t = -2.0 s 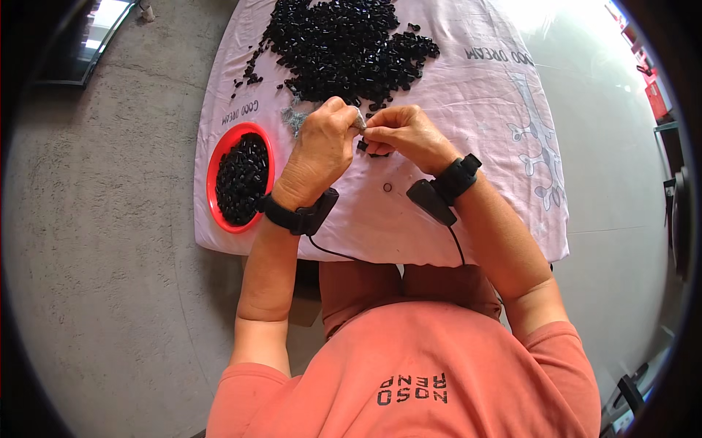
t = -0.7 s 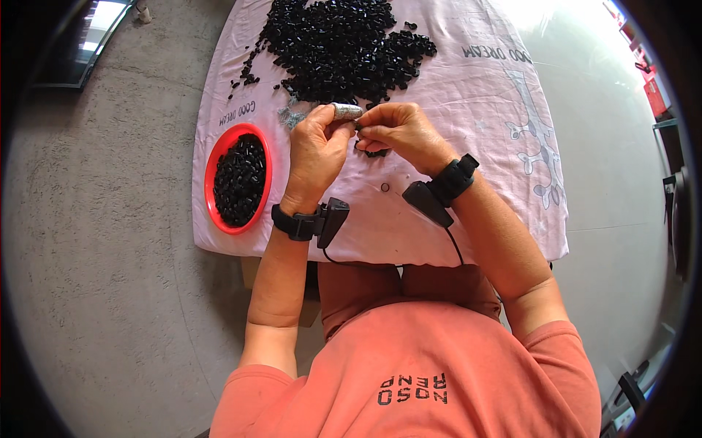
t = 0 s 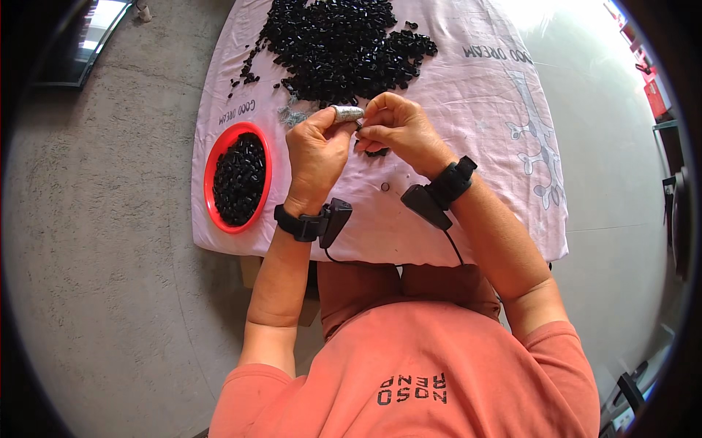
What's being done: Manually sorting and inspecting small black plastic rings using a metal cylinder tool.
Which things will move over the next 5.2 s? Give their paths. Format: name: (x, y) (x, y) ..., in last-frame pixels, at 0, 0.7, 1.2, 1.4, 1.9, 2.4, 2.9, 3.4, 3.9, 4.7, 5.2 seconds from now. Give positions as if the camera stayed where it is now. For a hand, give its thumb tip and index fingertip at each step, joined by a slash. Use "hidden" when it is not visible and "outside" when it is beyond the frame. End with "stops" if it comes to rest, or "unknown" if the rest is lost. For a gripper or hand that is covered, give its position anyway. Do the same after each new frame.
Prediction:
small black plastic piece: (359, 127) (357, 126) (358, 129) (358, 130) (353, 135) (352, 132) (316, 142) hidden hidden hidden hidden
left hand: (352, 122)/(354, 113) (359, 138)/(358, 119) (358, 136)/(364, 118) (360, 137)/(366, 121) (353, 140)/(359, 125) (351, 137)/(357, 121) (321, 146)/(316, 132) (246, 160)/(242, 153) (357, 148)/(355, 142) (364, 104)/(365, 97) (363, 114)/(360, 113)
right hand: (362, 127)/(364, 119) (362, 129)/(359, 113) (365, 133)/(356, 117) (366, 134)/(356, 120) (356, 147)/(347, 126) (357, 141)/(347, 123) (368, 116)/(360, 103) (397, 89)/(387, 84) (405, 84)/(396, 84) (398, 90)/(396, 86) (393, 94)/(388, 95)

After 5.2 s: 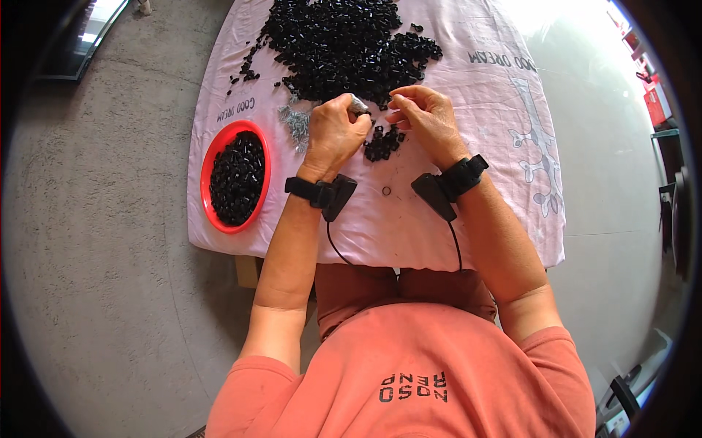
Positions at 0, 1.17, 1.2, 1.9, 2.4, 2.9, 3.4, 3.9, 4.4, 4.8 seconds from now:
small black plastic piece: hidden (375, 112) (376, 112) (367, 127) (365, 128) (366, 128) (365, 128) (365, 126) (366, 125) (371, 118)
left hand: (364, 116)/(361, 115) (336, 147)/(333, 142) (338, 149)/(334, 145) (341, 121)/(340, 105) (347, 123)/(348, 101) (350, 124)/(352, 103) (356, 123)/(356, 94) (351, 121)/(348, 99) (360, 121)/(354, 92) (368, 122)/(367, 101)
right hand: (396, 97)/(390, 98) (383, 109)/(375, 108) (383, 109)/(375, 108) (373, 120)/(366, 125) stops

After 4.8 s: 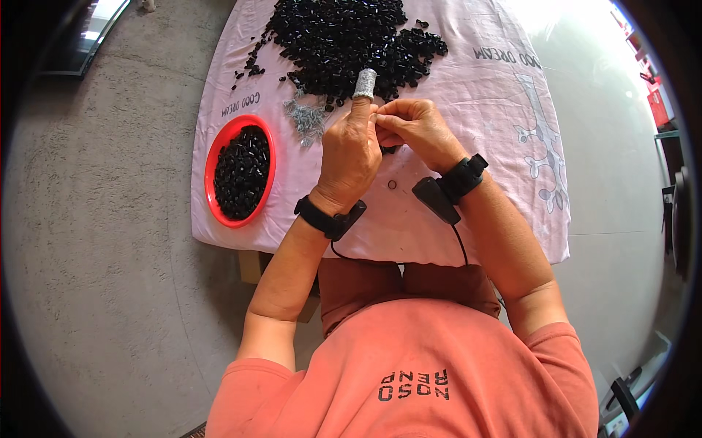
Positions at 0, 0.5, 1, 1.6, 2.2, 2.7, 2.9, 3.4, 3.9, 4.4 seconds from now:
small black plastic piece: (376, 111) (383, 103) (388, 99) (375, 110) (372, 113) (371, 114) stops
left hand: (373, 115)/(373, 94) (353, 115)/(356, 111) (371, 126)/(370, 117) (357, 103)/(358, 101) (367, 106)/(366, 102) (363, 108)/(364, 104) (364, 108)/(364, 102) (365, 110)/(365, 106) (370, 130)/(370, 112) (367, 129)/(365, 114)
right hand: (377, 114)/(372, 118) (390, 100)/(383, 105) (394, 94)/(387, 99) (381, 108)/(375, 114) (377, 110)/(371, 116) (376, 114)/(369, 114) (376, 113)/(372, 113) (375, 117)/(375, 113) (376, 119)/(376, 113) (374, 116)/(363, 109)

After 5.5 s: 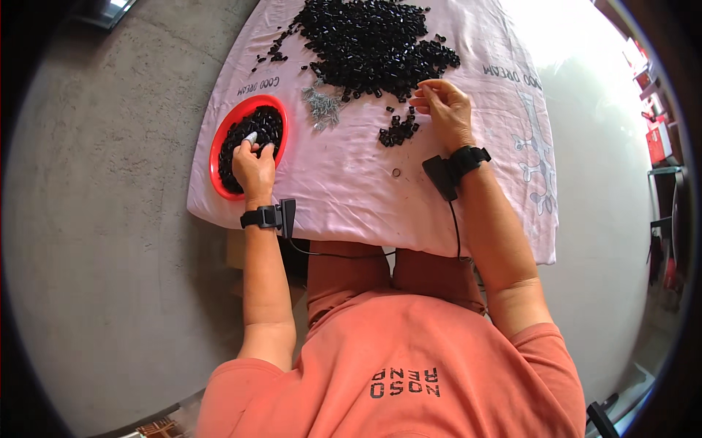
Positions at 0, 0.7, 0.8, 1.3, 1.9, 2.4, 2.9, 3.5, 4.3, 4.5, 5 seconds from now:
left hand: (269, 145)/(258, 142) (361, 136)/(359, 131) (364, 129)/(363, 123) (384, 107)/(385, 97) (377, 110)/(379, 102) (377, 121)/(374, 111) (385, 117)/(383, 106) (377, 104)/(374, 100) (386, 99)/(387, 93) (383, 100)/(383, 92) (355, 120)/(355, 117)
right hand: (425, 86)/(420, 85) (425, 90)/(416, 74) (428, 88)/(421, 71) (424, 98)/(412, 80) (420, 102)/(404, 88) (436, 82)/(426, 70) (422, 84)/(417, 75) (410, 97)/(397, 83) (396, 101)/(393, 96) (393, 106)/(390, 102) (405, 90)/(401, 89)

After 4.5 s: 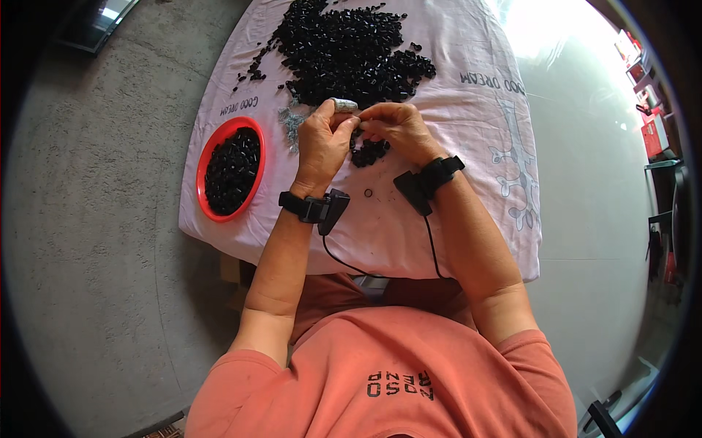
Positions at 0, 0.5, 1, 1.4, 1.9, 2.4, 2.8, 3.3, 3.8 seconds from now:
small black plastic piece: hidden hidden hidden hidden hidden hidden (355, 125) (377, 104) (372, 110)
left hand: (352, 119)/(352, 110) (327, 139)/(328, 136) (360, 144)/(359, 138) (339, 138)/(340, 133) (342, 143)/(342, 137) (342, 133)/(344, 122) (352, 120)/(354, 113) (341, 129)/(343, 124) (305, 131)/(308, 125)
right hand: (363, 124)/(360, 119) (377, 106)/(373, 105) (373, 108)/(370, 107) (373, 108)/(369, 108) (370, 111)/(367, 110) (361, 126)/(358, 123) (360, 125)/(358, 120) (381, 101)/(378, 98) (374, 109)/(371, 109)

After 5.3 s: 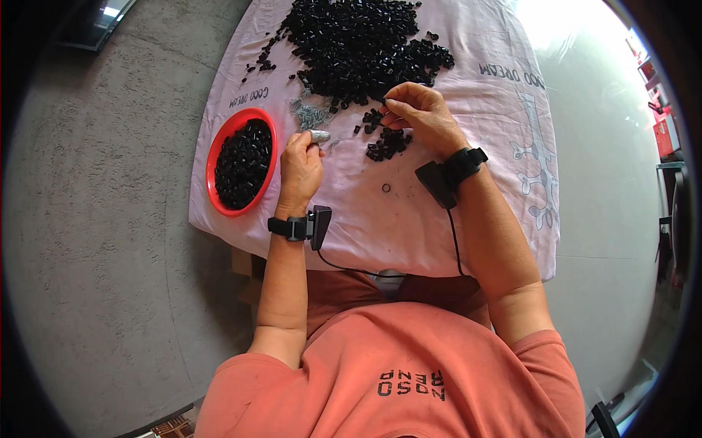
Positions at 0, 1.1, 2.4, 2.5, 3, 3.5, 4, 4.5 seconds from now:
small black plastic piece: (385, 102) (372, 117) hidden hidden hidden hidden hidden hidden
left hand: (316, 146)/(325, 138) (365, 103)/(369, 91) (349, 131)/(353, 128) (355, 132)/(359, 131) (353, 143)/(358, 144) (348, 146)/(351, 145) (345, 127)/(349, 123) (354, 125)/(357, 122)
right hand: (387, 102)/(383, 100) (377, 113)/(367, 113) (380, 115)/(376, 114) (385, 109)/(381, 107) (381, 139)/(377, 133) (385, 144)/(380, 137) (376, 141)/(369, 131) (371, 131)/(369, 128)

